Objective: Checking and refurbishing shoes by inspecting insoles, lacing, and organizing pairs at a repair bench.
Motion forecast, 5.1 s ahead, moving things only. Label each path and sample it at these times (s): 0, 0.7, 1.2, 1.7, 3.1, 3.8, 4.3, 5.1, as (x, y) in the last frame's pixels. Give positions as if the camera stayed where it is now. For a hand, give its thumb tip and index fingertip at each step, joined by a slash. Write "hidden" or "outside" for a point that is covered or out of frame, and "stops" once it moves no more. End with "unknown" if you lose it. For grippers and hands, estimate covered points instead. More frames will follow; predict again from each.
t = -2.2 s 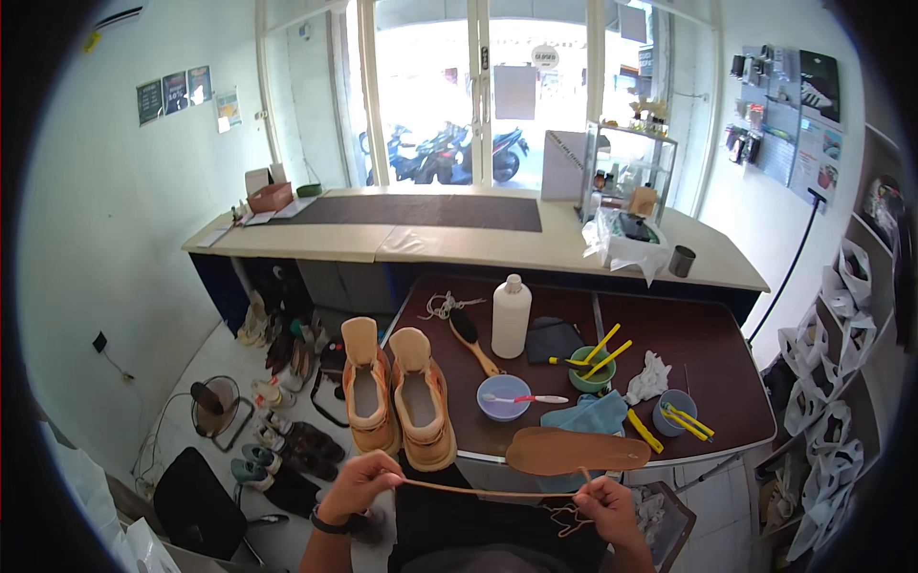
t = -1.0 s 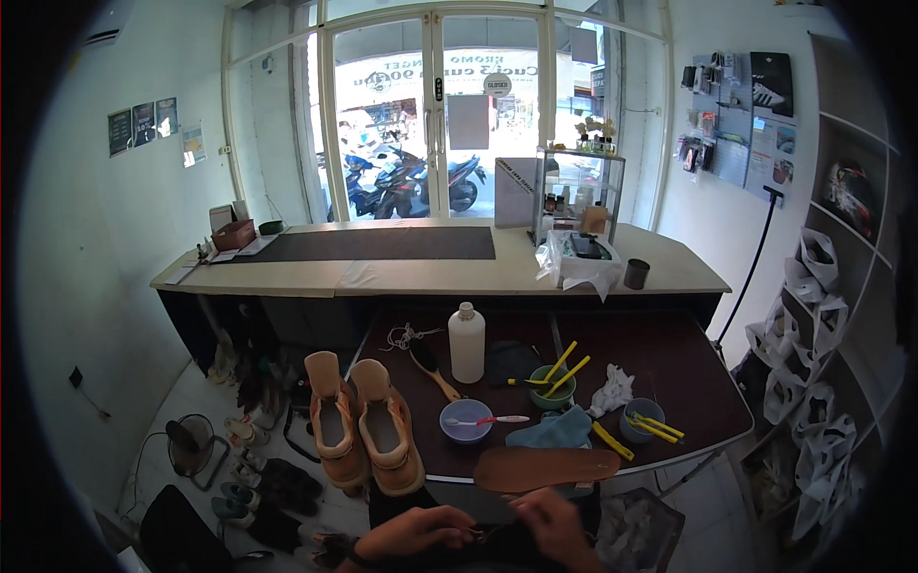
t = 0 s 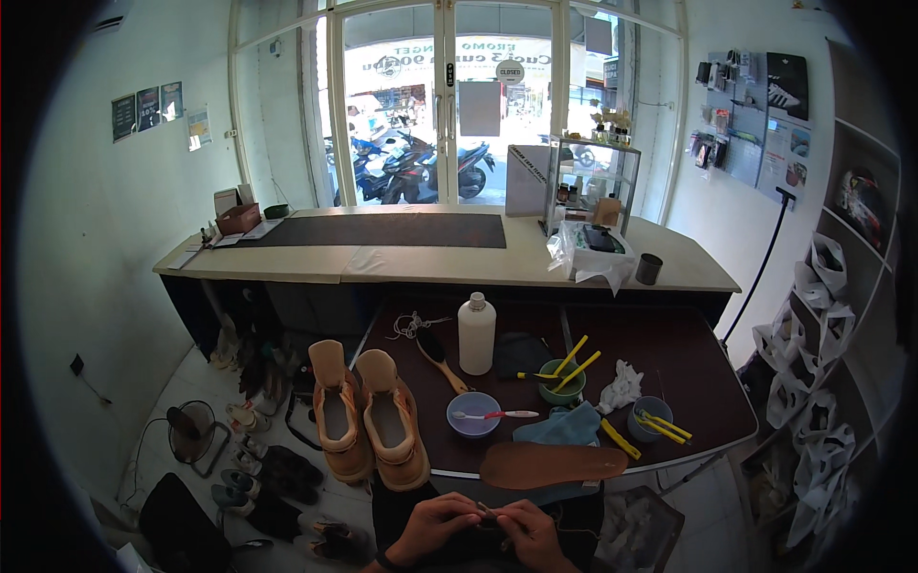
tan shoelaces: (488, 511) (490, 523) (492, 522) (495, 520) (483, 522) (480, 531) (542, 524) hidden
left hand: (473, 517)/(478, 512) (485, 525)/(484, 514) (487, 525)/(486, 515) (488, 523)/(486, 514) (476, 523)/(477, 517) (472, 532)/(476, 526) (460, 539)/(468, 530) outside/(436, 568)
right hand: (504, 516)/(498, 511) (497, 523)/(495, 514) (496, 527)/(498, 514) (491, 529)/(494, 521) (483, 524)/(487, 520) (484, 533)/(487, 525) (470, 539)/(473, 536) outside/(449, 570)

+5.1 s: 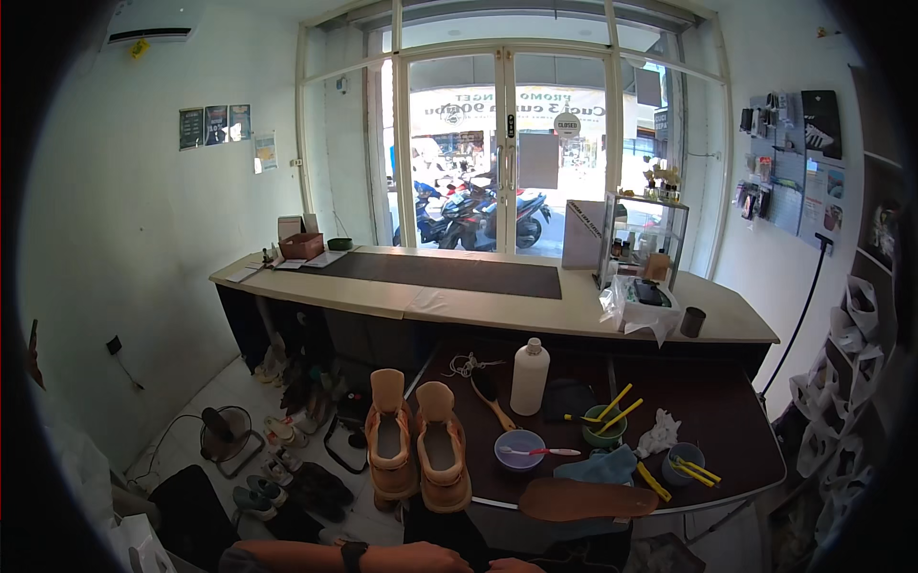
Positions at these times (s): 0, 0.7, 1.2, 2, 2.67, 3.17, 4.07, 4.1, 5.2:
tan shoelaces: hidden hidden (391, 563) (483, 571) (553, 566) outside (375, 572) outside (466, 536)
left hand: outside outside/(397, 565) (271, 516)/(269, 513) outside (307, 541)/(287, 541) (371, 555)/(368, 525) (342, 560)/(328, 560) (344, 562)/(330, 562) (445, 537)/(426, 536)
right hand: outside outside outside outside outside outside outside outside (512, 559)/(517, 522)

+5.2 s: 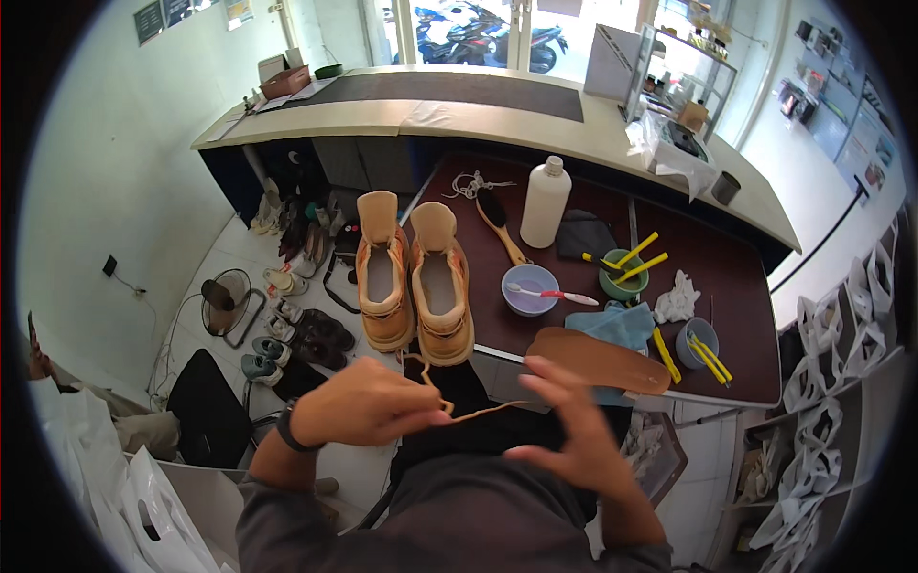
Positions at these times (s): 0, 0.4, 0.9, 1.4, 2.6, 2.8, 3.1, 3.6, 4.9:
tan shoelaces: (466, 415) (465, 445) (476, 435) (476, 425) (456, 433) (462, 418) (511, 450) (524, 438) (520, 444)
left hand: (441, 418)/(419, 415) (404, 434)/(390, 432) (355, 408)/(338, 413) (347, 388)/(332, 402) (386, 437)/(376, 446) (396, 401)/(389, 389) (508, 476)/(523, 432) (511, 446)/(509, 431) (514, 451)/(517, 441)
right hand: (519, 445)/(528, 397) (526, 453)/(525, 469) (588, 443)/(581, 459) (594, 438)/(582, 446) (492, 431)/(493, 421) (523, 445)/(520, 438) (522, 461)/(520, 452) (533, 447)/(543, 432) (531, 450)/(545, 429)

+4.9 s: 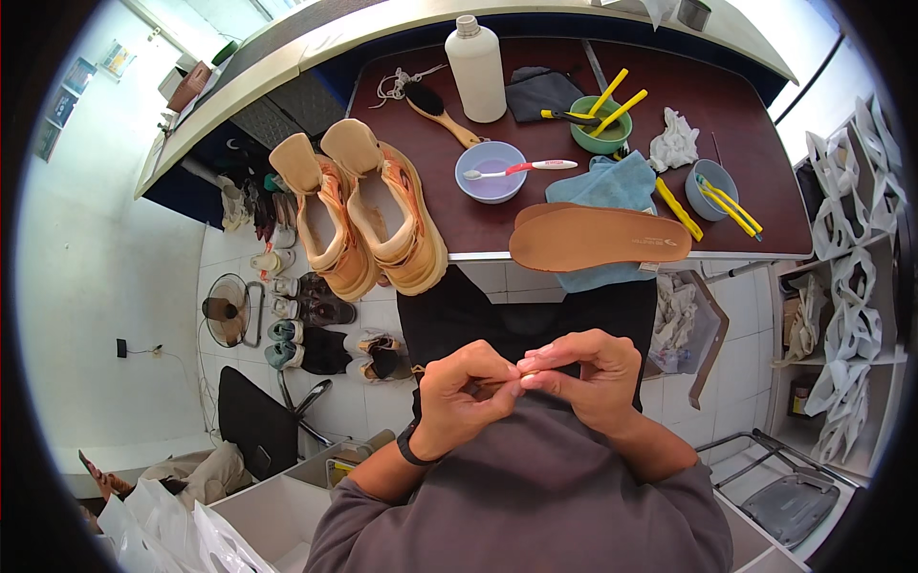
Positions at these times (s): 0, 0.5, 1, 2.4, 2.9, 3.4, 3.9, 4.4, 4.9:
tan shoelaces: (518, 375) (514, 380) (565, 358) (532, 335) (534, 316) (492, 382) (515, 392) (540, 376) (527, 386)
left hand: (516, 382)/(513, 372) (523, 391)/(512, 381) (507, 381)/(500, 377) (302, 341)/(315, 360) (301, 336)/(312, 353) (226, 355)/(239, 372) (227, 353)/(238, 373) (281, 351)/(283, 366) (346, 401)/(344, 414)
right hand: (531, 381)/(542, 352) (519, 402)/(518, 375) (663, 326)/(657, 317) unknown

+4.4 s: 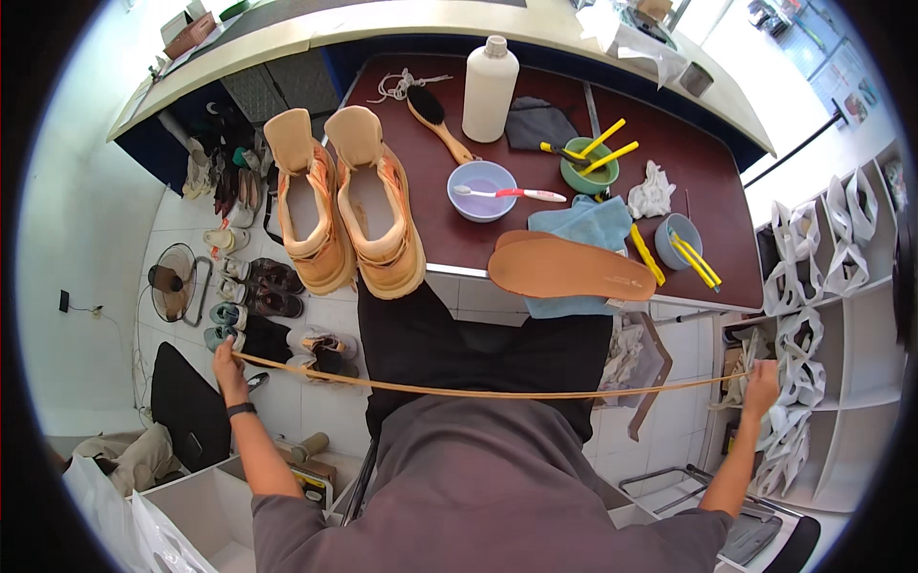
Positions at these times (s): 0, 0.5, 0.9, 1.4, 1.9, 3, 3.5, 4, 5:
tan shoelaces: (502, 394) (473, 404) (476, 401) (476, 395) (484, 389) hidden hidden hidden (512, 361)
left hand: (228, 336)/(229, 352) (285, 399)/(283, 411) (297, 372)/(303, 385) (348, 359)/(352, 351) (422, 422)/(425, 401) (389, 375)/(388, 366) (380, 358)/(376, 346) (417, 369)/(413, 347) (479, 401)/(479, 357)
right hand: (761, 361)/(763, 364) (639, 432)/(644, 434) (590, 417)/(592, 420) (596, 393)/(597, 382) (560, 407)/(567, 399) (575, 401)/(572, 397) (586, 373)/(586, 367) (589, 375)/(590, 366) (565, 371)/(563, 361)

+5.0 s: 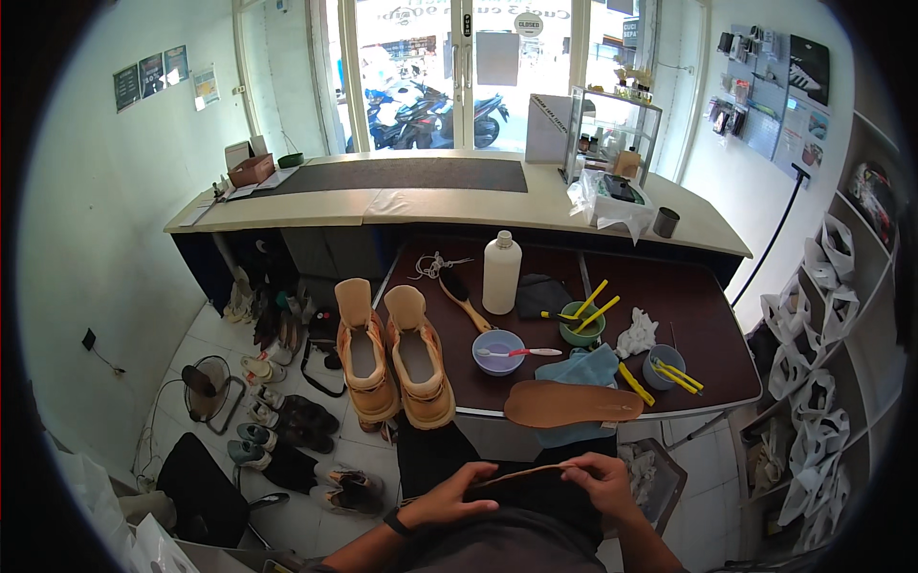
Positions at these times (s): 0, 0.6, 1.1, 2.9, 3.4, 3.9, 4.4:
tan shoelaces: (524, 471) (540, 426) (557, 443) hidden (784, 310) (716, 364) (712, 357)
left hand: (497, 503)/(497, 472) (499, 478)/(504, 486) (429, 473)/(419, 475) (541, 519)/(563, 504) (537, 517)/(558, 510) (530, 509)/(547, 500) (490, 488)/(506, 477)
right hand: (566, 474)/(564, 467) (584, 392)/(577, 384) (677, 389)/(671, 385) unknown

